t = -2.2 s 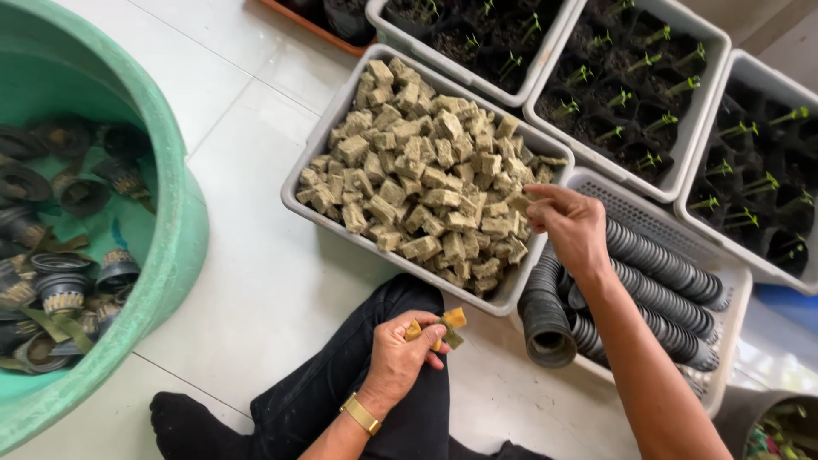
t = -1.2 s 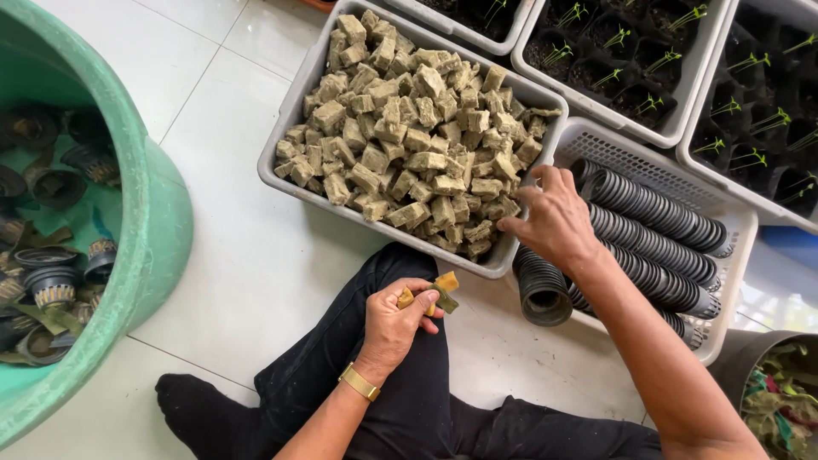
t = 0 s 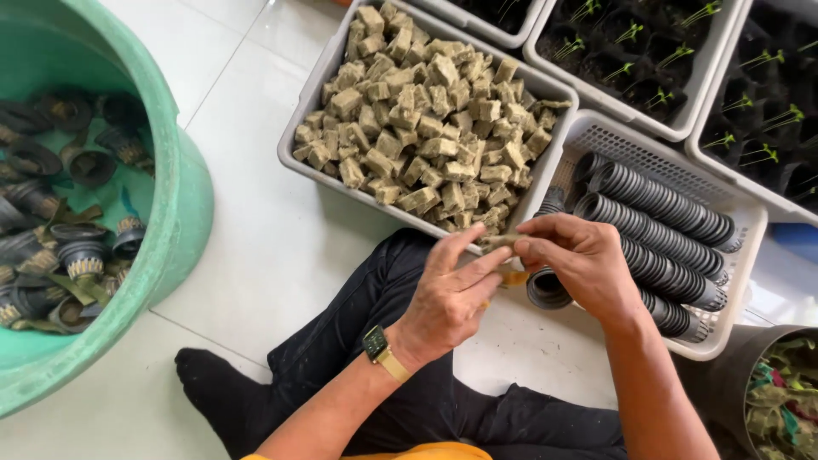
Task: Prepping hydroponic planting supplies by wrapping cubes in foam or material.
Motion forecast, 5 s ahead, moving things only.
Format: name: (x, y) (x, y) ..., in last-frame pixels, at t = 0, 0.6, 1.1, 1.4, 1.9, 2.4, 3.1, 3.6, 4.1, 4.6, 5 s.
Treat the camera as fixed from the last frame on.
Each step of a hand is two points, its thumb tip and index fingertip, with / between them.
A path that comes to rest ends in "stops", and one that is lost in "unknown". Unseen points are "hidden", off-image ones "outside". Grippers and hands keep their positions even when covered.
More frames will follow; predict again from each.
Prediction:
yellow foam strip with green cloth strip: (510, 277) (530, 313) (500, 314) (478, 297) (461, 287) (534, 323) (558, 347) (594, 388) (606, 364) (607, 374) (591, 385)
tan rockwool cube: (498, 240) (517, 279) (495, 272) (475, 267) (455, 254) (523, 274) (552, 308) (580, 332) (601, 408) (597, 389) (586, 379)
small tan rockwool cube: hidden hidden hidden hidden (537, 164) (551, 288) (564, 310) (591, 333) (615, 412) (609, 394) (595, 383)
left hand: (487, 287)/(498, 275) (509, 318)/(525, 302) (489, 324)/(492, 308) (476, 310)/(474, 292) (458, 298)/(456, 281) (514, 337)/(531, 318) (527, 356)/(556, 340) (569, 392)/(586, 379) (598, 374)/(603, 357) (601, 393)/(609, 373) (611, 433)/(613, 378)
right hand: (526, 241)/(522, 228) (545, 292)/(533, 254) (512, 277)/(504, 262) (523, 229)/(511, 211) (543, 171)/(538, 160) (556, 308)/(560, 293) (571, 329)/(572, 310) (592, 345)/(587, 327) (626, 426)/(628, 400) (621, 407)/(620, 376) (608, 395)/(609, 370)

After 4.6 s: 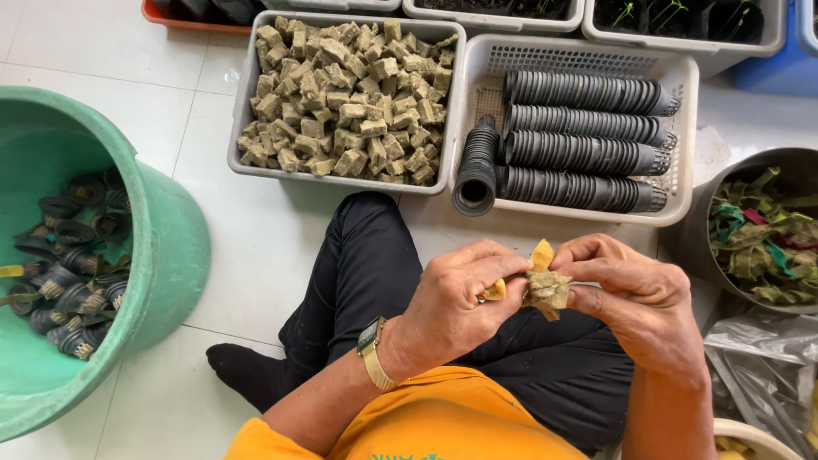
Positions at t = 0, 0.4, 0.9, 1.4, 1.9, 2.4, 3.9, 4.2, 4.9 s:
yellow foam strip with green cloth strip: (527, 266) (514, 280) (529, 257) (519, 287) (531, 284) (546, 285) (566, 312) (562, 305) (575, 290)
tan rockwool cube: (544, 289) (536, 283) (533, 270) (535, 290) (558, 282) (569, 263) (581, 287) (578, 280) (583, 269)
small tan rockwool cube: (556, 290) (546, 285) (542, 275) (542, 293) (566, 286) (578, 265) (590, 289) (586, 283) (592, 271)
left hand: (526, 285)/(529, 264) (541, 319)/(534, 268) (523, 276)/(523, 269) (535, 305)/(529, 283) (557, 304)/(555, 263) (555, 306)/(558, 274) (553, 315)/(585, 289) (559, 310)/(578, 282) (581, 322)/(583, 283)
right hand: (571, 299)/(562, 270) (561, 292)/(555, 268) (539, 300)/(555, 263) (551, 306)/(554, 279) (571, 292)/(573, 274) (579, 272)/(587, 257) (577, 310)/(587, 269) (574, 308)/(582, 281) (577, 295)/(593, 282)

